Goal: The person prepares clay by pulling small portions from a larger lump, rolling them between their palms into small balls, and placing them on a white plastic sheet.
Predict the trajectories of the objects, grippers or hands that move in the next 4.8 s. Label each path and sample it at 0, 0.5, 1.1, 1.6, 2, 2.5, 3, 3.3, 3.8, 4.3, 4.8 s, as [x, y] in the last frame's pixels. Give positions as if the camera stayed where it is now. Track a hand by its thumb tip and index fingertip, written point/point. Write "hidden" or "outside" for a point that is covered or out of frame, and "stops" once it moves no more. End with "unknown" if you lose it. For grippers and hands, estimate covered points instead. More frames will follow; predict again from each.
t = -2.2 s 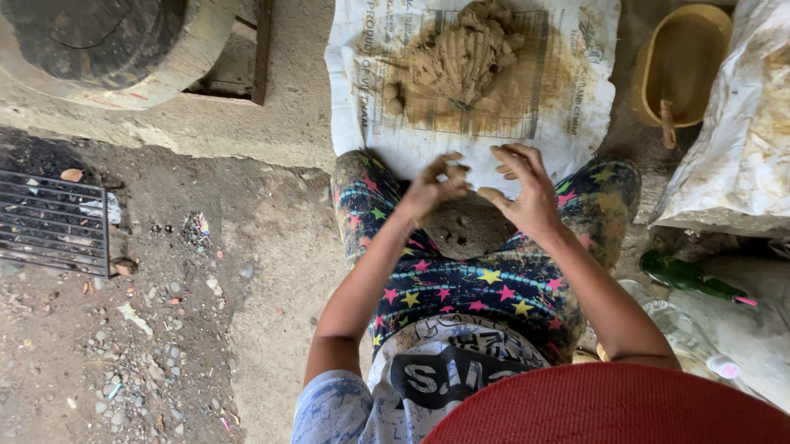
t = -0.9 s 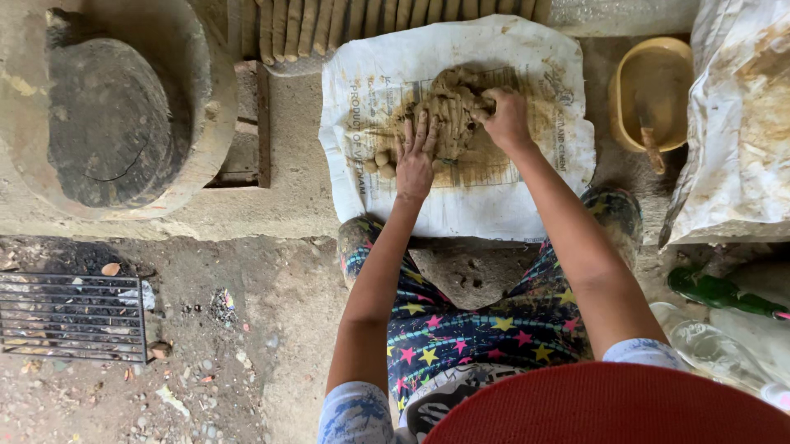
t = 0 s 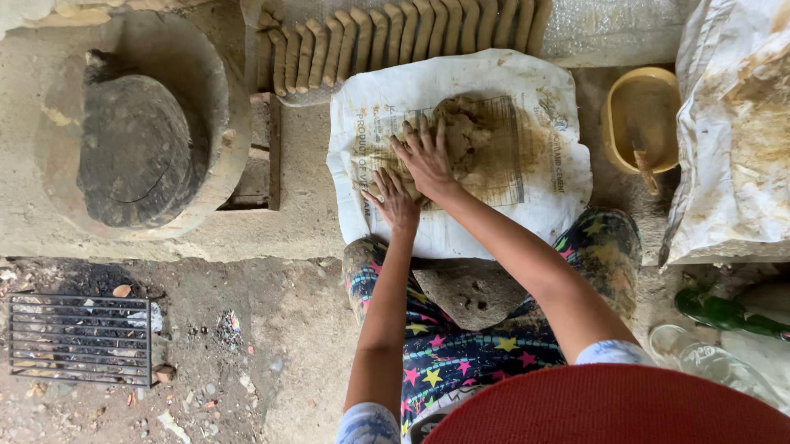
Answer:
large clay lump: [454, 138] [426, 138] [520, 90] [497, 146] [481, 162] [480, 164] [480, 164] [480, 164] [480, 164] [476, 161] [475, 168]
left hand: [428, 198]/[393, 169] [417, 201]/[408, 205] [415, 201]/[410, 204] [414, 203]/[411, 205] [423, 198]/[398, 167] [457, 281]/[446, 261] [457, 302]/[458, 291] [443, 293]/[446, 283] [446, 286]/[450, 278] [450, 279]/[454, 272] [456, 243]/[469, 234]
right hand: [426, 165]/[389, 134] [426, 170]/[420, 127] [518, 107]/[543, 69] [506, 152]/[534, 108] [502, 174]/[524, 137] [485, 197]/[480, 193] [481, 288]/[484, 279] [475, 297]/[477, 287] [508, 169]/[508, 149] [497, 144]/[496, 134] [498, 181]/[494, 170]

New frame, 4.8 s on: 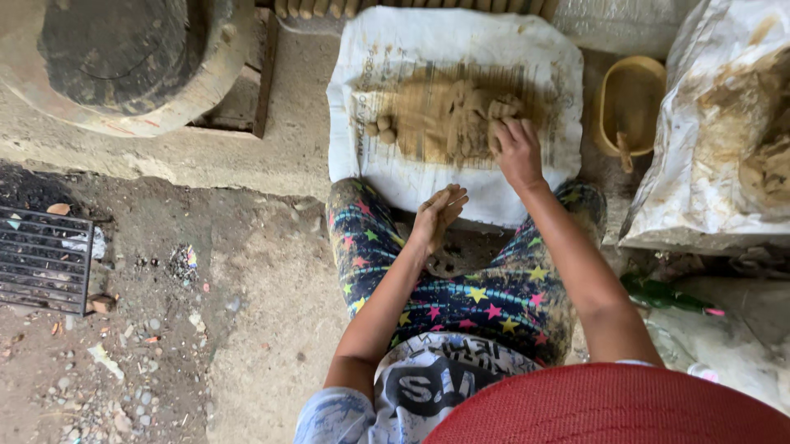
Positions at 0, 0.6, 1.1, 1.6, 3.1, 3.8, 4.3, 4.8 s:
small clay ball: [499, 133] [475, 192] [468, 207] [469, 206] [450, 217] [476, 218] hidden hidden
left hand: [446, 193]/[457, 189] [445, 183]/[471, 180] [461, 199]/[481, 200] [470, 207]/[477, 194] [437, 189]/[461, 188] [462, 190]/[473, 172] [443, 181]/[462, 159] [459, 190]/[480, 178]
right hand: [494, 138]/[494, 124] [479, 200]/[474, 189] [477, 218]/[474, 195] [470, 215]/[476, 203] [489, 146]/[487, 138] [459, 193]/[477, 166] [447, 215]/[447, 158] [443, 239]/[449, 176]

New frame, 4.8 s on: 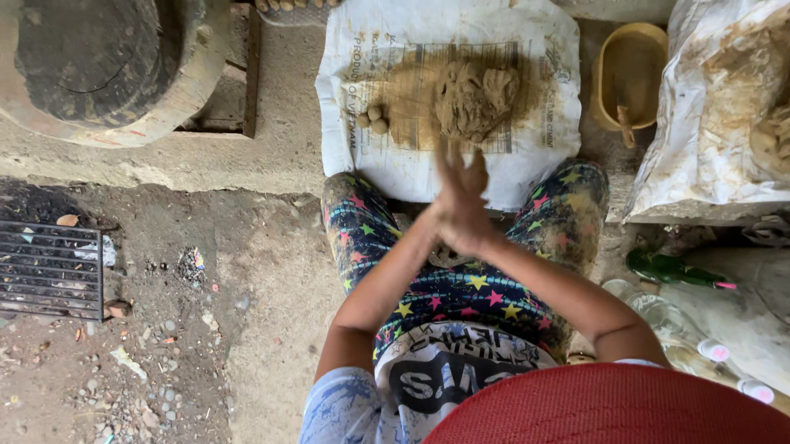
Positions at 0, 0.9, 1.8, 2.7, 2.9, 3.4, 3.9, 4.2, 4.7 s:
small clay ball: hidden [470, 183] hidden [360, 123] [362, 122] [362, 133] stops
small clay ball: hidden hidden hidden hidden hidden hidden [497, 155] [471, 171] [471, 170]
left hand: [449, 173]/[472, 158] [460, 161]/[478, 145] [435, 164]/[439, 144] [342, 124]/[357, 117] [352, 113]/[358, 119] [463, 146]/[451, 111] [464, 144]/[452, 114] [460, 138]/[492, 145] [469, 139]/[486, 127]
right hand: [430, 227]/[434, 160] [461, 177]/[476, 151] [401, 222]/[411, 157] [466, 176]/[476, 151] [477, 150]/[488, 121] [486, 107]/[494, 73] [493, 164]/[493, 156] [474, 176]/[469, 168] [487, 103]/[500, 86]

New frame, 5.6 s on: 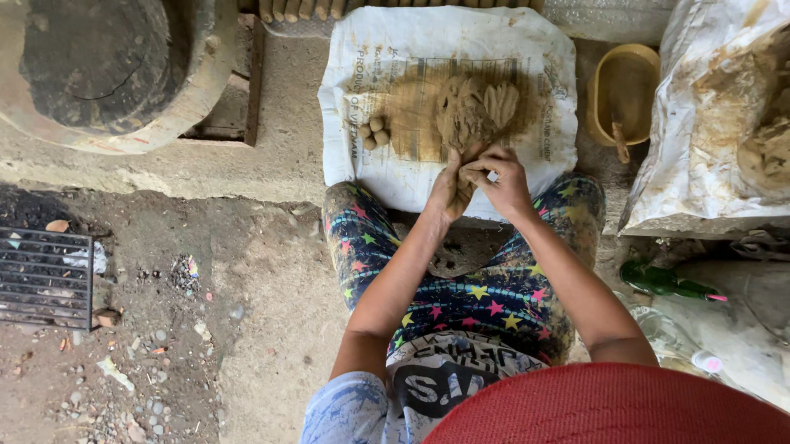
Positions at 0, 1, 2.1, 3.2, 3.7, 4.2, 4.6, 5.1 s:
small clay ball: [468, 176] hidden [448, 196] [372, 125] stops
small clay ball: hidden hidden hidden hidden hidden [509, 162] [488, 185] hidden
left hand: [453, 151]/[480, 147] [471, 168]/[498, 166] [463, 176]/[483, 164] [435, 146]/[420, 112] [459, 135]/[475, 101] [475, 141]/[470, 122] [482, 155]/[502, 159] [475, 190]/[480, 148]
right hand: [467, 176]/[470, 171] [477, 179]/[493, 116] [558, 156]/[579, 104] [498, 128]/[516, 86] [504, 112]/[517, 93] [505, 172]/[503, 159] [476, 195]/[477, 184] [442, 232]/[460, 160]

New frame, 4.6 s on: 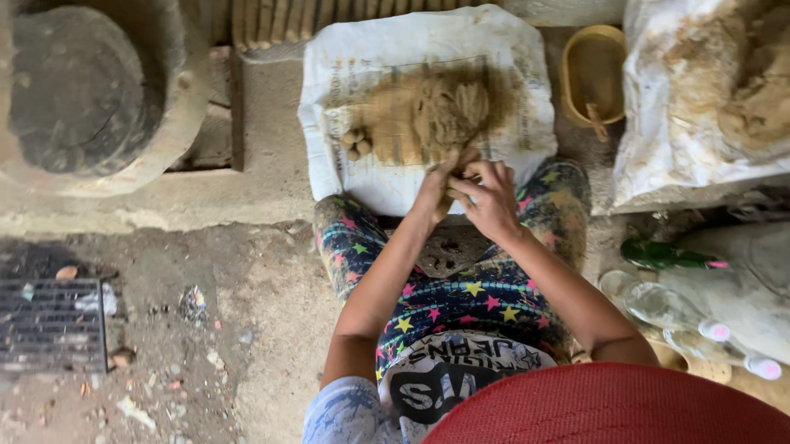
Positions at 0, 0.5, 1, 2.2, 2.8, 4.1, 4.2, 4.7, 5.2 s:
small clay ball: [459, 183] hidden hidden [379, 173] [331, 142] [342, 155] stops
small clay ball: hidden hidden hidden hidden hidden [478, 175] [469, 169] [437, 197] [443, 215]
left hand: [452, 154]/[474, 156] [446, 190]/[447, 148] [446, 188]/[469, 166] [392, 174]/[379, 165] [349, 152]/[328, 132] [449, 175]/[438, 150] [438, 166]/[434, 156] [432, 171]/[447, 173] [440, 191]/[453, 195]
right hand: [452, 195]/[450, 183] [417, 235]/[425, 162] [521, 200]/[494, 152] [518, 157]/[540, 122] [499, 177]/[520, 146] [477, 179]/[475, 171] [471, 184]/[466, 163] [473, 128]/[474, 124] [473, 118]/[473, 112]

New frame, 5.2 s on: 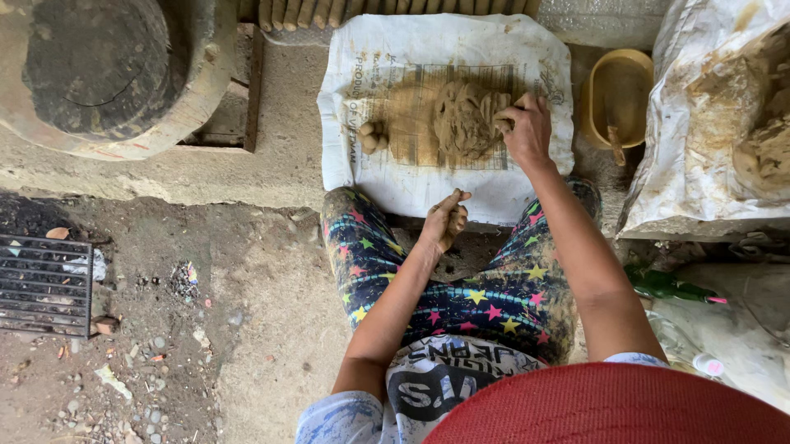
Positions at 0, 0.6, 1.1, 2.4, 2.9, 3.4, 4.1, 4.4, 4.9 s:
small clay ball: [456, 217] [442, 207] [441, 223] hidden [433, 207] [426, 180] [420, 154] [403, 117] [407, 127]
left hand: [456, 192]/[468, 198] [450, 190]/[455, 170] [444, 202]/[454, 189] [448, 199]/[495, 186] [420, 217]/[443, 168] [423, 201]/[442, 165] [437, 165]/[434, 147] [403, 130]/[405, 122] [465, 165]/[482, 131]
right hand: [499, 124]/[500, 118] [486, 134]/[501, 98] [485, 124]/[492, 114] [449, 180]/[471, 133] [414, 221]/[426, 160] [430, 235]/[423, 175] [509, 153]/[533, 123] [503, 167]/[528, 139] [505, 137]/[508, 100]

